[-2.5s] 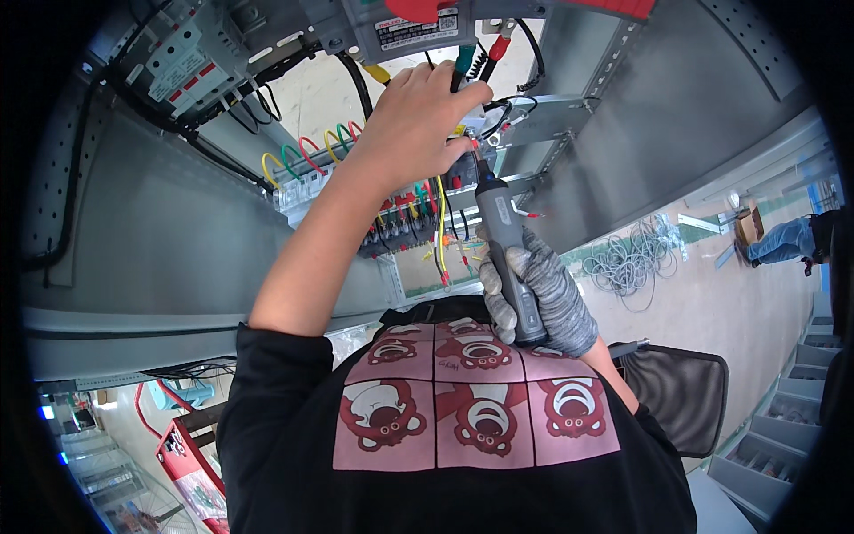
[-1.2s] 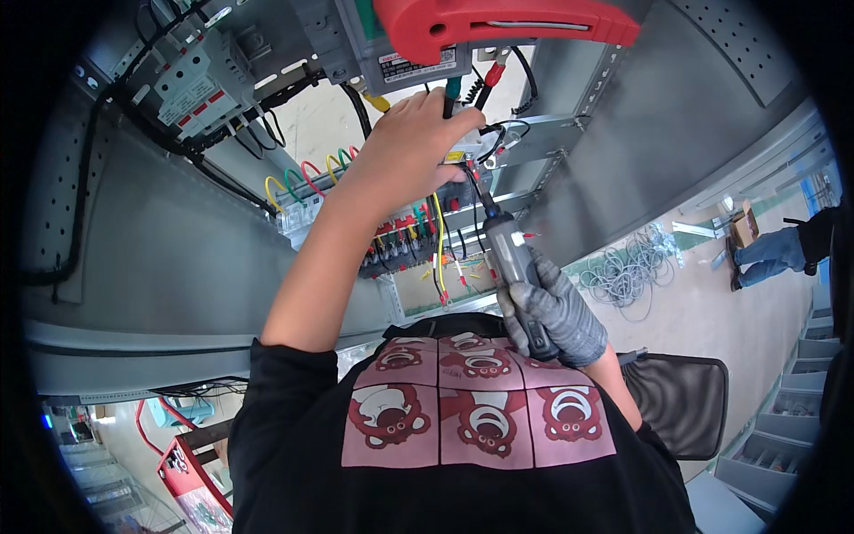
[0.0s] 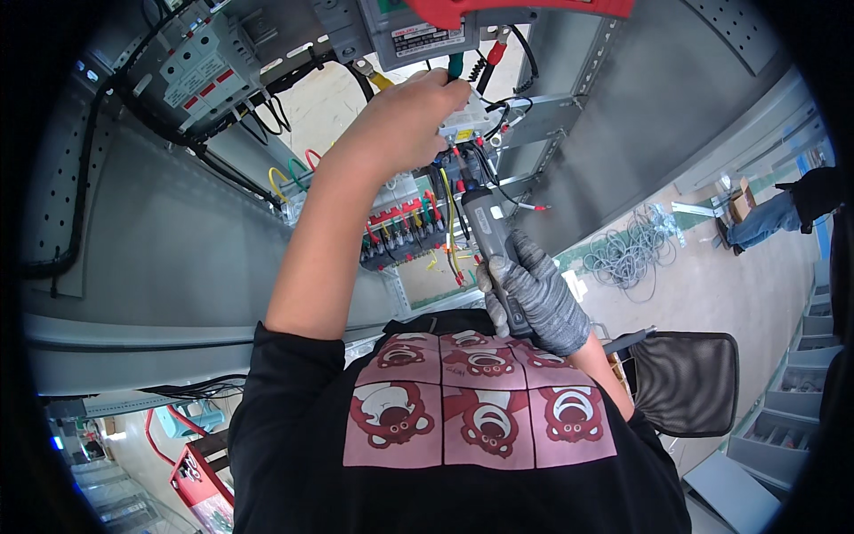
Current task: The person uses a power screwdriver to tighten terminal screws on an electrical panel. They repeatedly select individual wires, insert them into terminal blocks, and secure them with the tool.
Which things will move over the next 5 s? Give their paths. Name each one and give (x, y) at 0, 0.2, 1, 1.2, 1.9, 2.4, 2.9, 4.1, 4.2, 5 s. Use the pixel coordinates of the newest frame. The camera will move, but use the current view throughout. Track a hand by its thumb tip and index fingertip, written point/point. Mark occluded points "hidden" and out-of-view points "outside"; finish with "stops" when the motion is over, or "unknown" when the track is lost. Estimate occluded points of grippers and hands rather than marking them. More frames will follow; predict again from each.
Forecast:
gray power screwdriver: (495, 254) (497, 252) (490, 247) (491, 246) (489, 248) (492, 251) (501, 253) (539, 322) (546, 325) (554, 330)
small silver terminal screw: hidden hidden hidden hidden hidden hidden (462, 134) (498, 203) (505, 211) (497, 223)
left hand: (435, 135)/(454, 103) (436, 134)/(454, 103) (430, 132)/(447, 104) (431, 129)/(448, 102) (431, 129)/(452, 99) (439, 140)/(451, 106) (450, 147)/(443, 125) (485, 187)/(523, 203) (496, 196)/(528, 211) (495, 206)/(516, 222)
right hand: (495, 260)/(483, 241) (503, 260)/(485, 236) (493, 274)/(477, 235) (493, 272)/(478, 235) (492, 273)/(476, 243) (461, 186)/(462, 142) (467, 188)/(463, 147) (518, 261)/(510, 223) (524, 264)/(515, 227) (526, 266)/(516, 235)

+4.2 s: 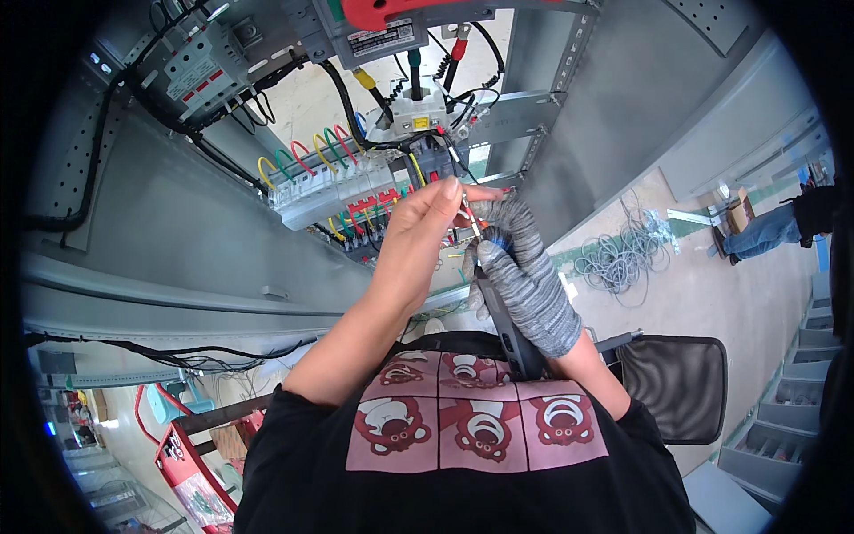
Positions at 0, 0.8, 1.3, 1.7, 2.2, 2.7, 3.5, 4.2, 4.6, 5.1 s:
gray power screwdriver: (503, 307) (511, 313) (507, 317) (509, 314) (540, 298) (534, 297) (526, 303) (521, 305) (519, 306) (511, 306)
black wire with red ring terminal and white sleeve: (497, 188) (497, 188) (497, 188) (497, 188) (495, 188) (427, 180) (402, 191) (379, 198) (384, 165) (374, 151)
small silver terminal screw: (463, 195) (455, 206) (461, 216) (465, 220) (518, 189) (506, 187) (497, 190) (491, 191) (486, 196) (469, 194)
left hand: (452, 179)/(487, 196) (451, 189)/(475, 206) (461, 198)/(467, 227) (461, 200)/(460, 234) (467, 167)/(453, 149) (418, 182)/(424, 157) (399, 182)/(412, 174) (392, 178)/(378, 176) (396, 166)/(395, 166) (382, 149)/(380, 141)
right hand: (482, 247)/(474, 211) (483, 248)/(474, 219) (481, 259)/(472, 216) (482, 253)/(466, 213) (529, 238)/(523, 196) (521, 241)/(511, 199) (511, 237)/(501, 193) (507, 240)/(496, 196) (501, 245)/(487, 205) (492, 238)/(475, 193)

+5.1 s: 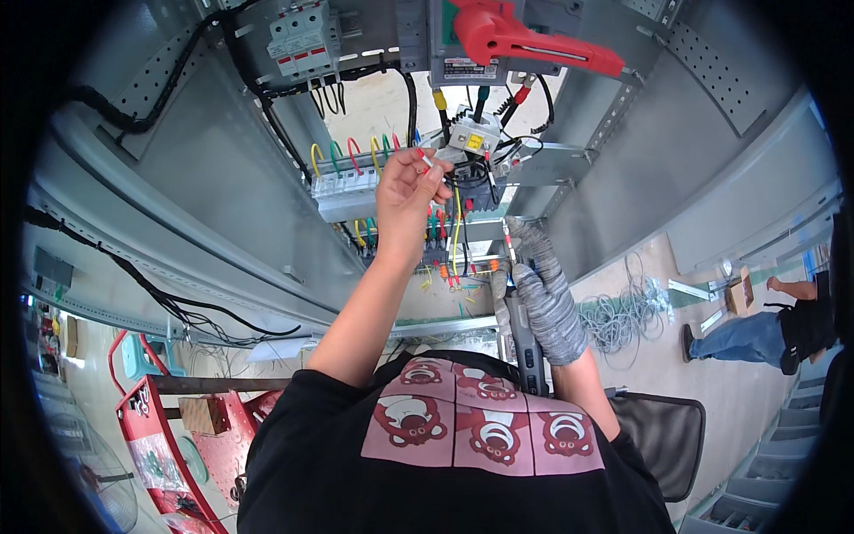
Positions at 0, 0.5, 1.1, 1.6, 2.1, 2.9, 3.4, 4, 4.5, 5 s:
gray power screwdriver: (522, 328) (526, 321) (523, 326) (522, 325) (518, 333) (520, 330) (509, 332) (528, 320) (513, 305) (508, 302)
black wire with red ring terminal and white sleeve: (431, 166) (480, 171) (418, 178) (445, 222) (459, 204) (494, 216) (480, 224) (465, 238) (476, 220) (482, 195)
small silver terminal screw: (504, 223) (510, 208) (518, 217) (515, 219) (504, 226) (512, 226) (497, 232) (527, 218) (500, 212) (501, 209)
left hand: (435, 165)/(434, 159) (483, 181)/(480, 173) (419, 178)/(418, 173) (440, 207)/(439, 201) (461, 210)/(459, 200) (496, 227)/(498, 224) (485, 229)/(479, 225) (472, 245)/(470, 212) (468, 219)/(487, 209) (475, 190)/(490, 175)
right hand: (516, 265)/(509, 223) (517, 256)/(514, 208) (522, 262)/(521, 221) (517, 264)/(521, 222) (511, 278)/(506, 231) (517, 274)/(516, 235) (504, 282)/(503, 237) (530, 255)/(532, 223) (511, 237)/(500, 214) (517, 234)/(496, 210)

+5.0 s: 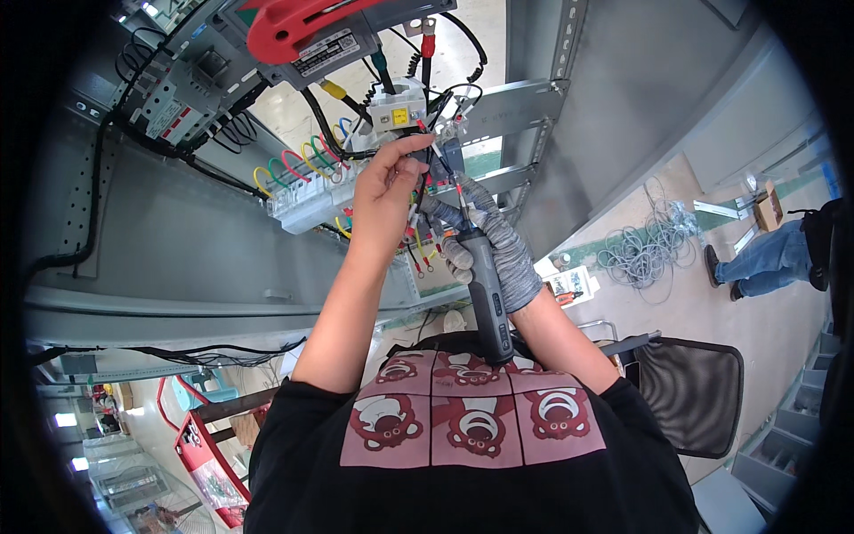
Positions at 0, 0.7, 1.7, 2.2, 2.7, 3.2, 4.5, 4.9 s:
gray power screwdriver: (484, 283) (509, 270) (503, 255) (489, 251) (481, 265) (481, 266) (489, 311) (492, 315)
black wire with red ring terminal and white sleeve: (422, 174) (418, 163) (433, 149) (432, 156) (423, 169) (343, 200) (360, 165) (371, 172)
small silver terminal screw: (455, 179) (476, 152) (481, 136) (476, 146) (449, 159) (446, 154) (468, 191) (470, 198)
left hand: (418, 167)/(432, 145) (428, 173)/(416, 150) (442, 151)/(434, 151) (445, 160)/(429, 149) (403, 177)/(411, 163) (329, 212)/(334, 198) (340, 146)/(351, 146) (351, 155)/(369, 154)
right hand: (476, 206)/(454, 180) (506, 186)/(473, 151) (496, 165)/(471, 147) (479, 183)/(474, 153) (463, 201)/(453, 166) (466, 189)/(450, 153) (482, 243)/(472, 188) (486, 246)/(475, 194)

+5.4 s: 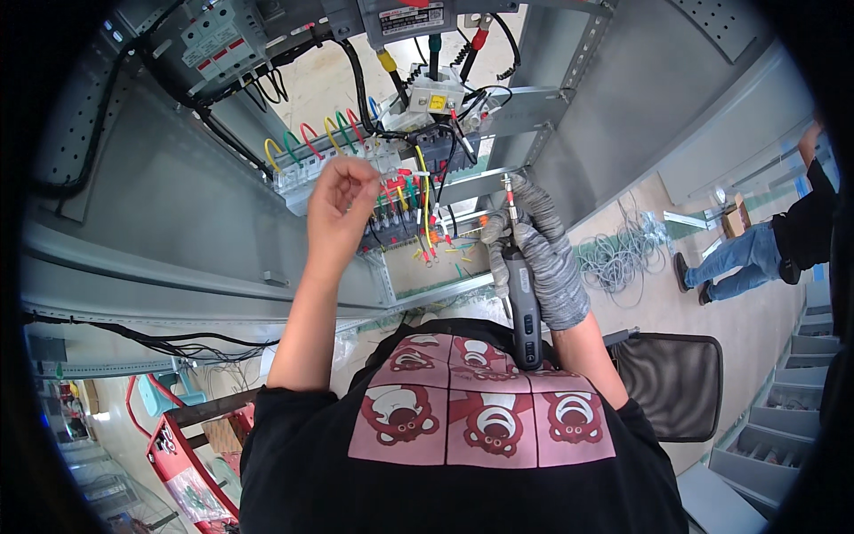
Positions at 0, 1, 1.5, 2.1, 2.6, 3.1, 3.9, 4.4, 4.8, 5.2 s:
gray power screwdriver: (522, 294) (503, 300) (490, 296) (493, 292) (491, 288) (484, 285) (478, 285) (487, 259) (475, 249) (474, 245)
black wire with red ring terminal and white sleeve: (378, 184) (456, 184) (434, 172) (455, 179) (454, 179) (454, 178) (452, 180) (450, 166) (432, 156) (433, 148)
small silver terminal screw: (506, 179) (481, 187) (456, 183) (467, 181) (470, 179) (469, 175) (468, 180) (458, 155) (443, 144) (450, 139)
left hand: (380, 190)/(376, 171) (467, 194)/(466, 188) (423, 173)/(416, 163) (455, 172)/(460, 171) (453, 180)/(458, 176) (455, 174)/(465, 169) (449, 188)/(470, 158) (448, 163)/(447, 158) (437, 162)/(431, 145) (437, 152)/(434, 136)
right hand: (517, 226)/(507, 182) (493, 239)/(486, 189) (476, 237)/(462, 182) (484, 236)/(471, 184) (484, 230)/(473, 187) (476, 225)/(469, 186) (469, 226)/(468, 180) (468, 196)/(459, 154) (454, 181)/(446, 143) (466, 179)/(459, 170)

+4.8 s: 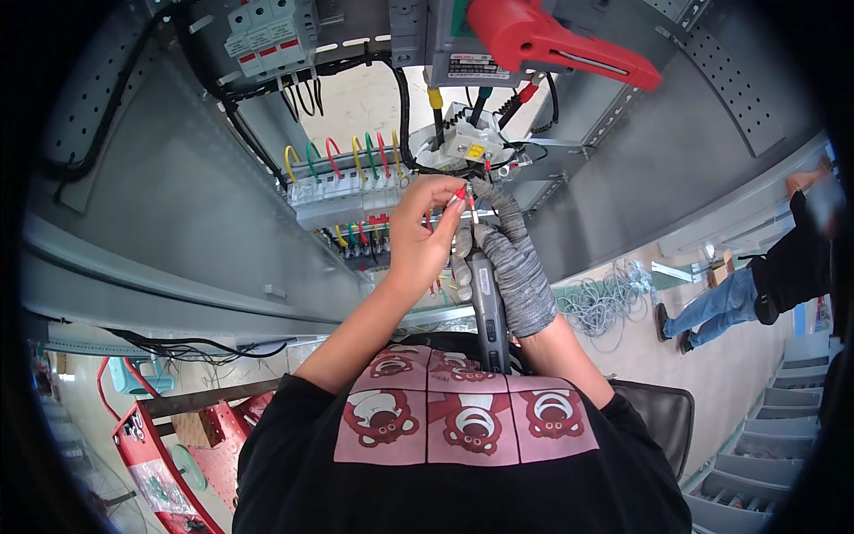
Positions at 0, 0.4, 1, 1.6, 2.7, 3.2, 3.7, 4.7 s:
gray power screwdriver: (486, 296) (485, 293) (473, 267) (472, 257) (467, 255) (469, 245) (494, 244) (513, 197)
black wire with red ring terminal and white sleeve: (456, 198) (460, 191) (451, 166) (449, 165) (455, 160) (457, 159) (455, 160) (465, 199)
small silver terminal screw: (468, 187) (476, 183) (465, 154) (460, 149) (455, 144) (458, 144) (460, 145) hidden
left hand: (459, 204)/(458, 187) (463, 196)/(464, 179) (454, 174)/(455, 158) (451, 173)/(451, 155) (449, 176)/(450, 168) (447, 179)/(450, 167) (449, 164)/(449, 154) (462, 203)/(464, 193)
right hand: (476, 228)/(473, 188) (489, 229)/(480, 216) (472, 264)/(460, 253) (473, 255)/(460, 255) (471, 260)/(451, 254) (467, 251)/(449, 250) (470, 240)/(481, 216) (465, 208)/(495, 179)

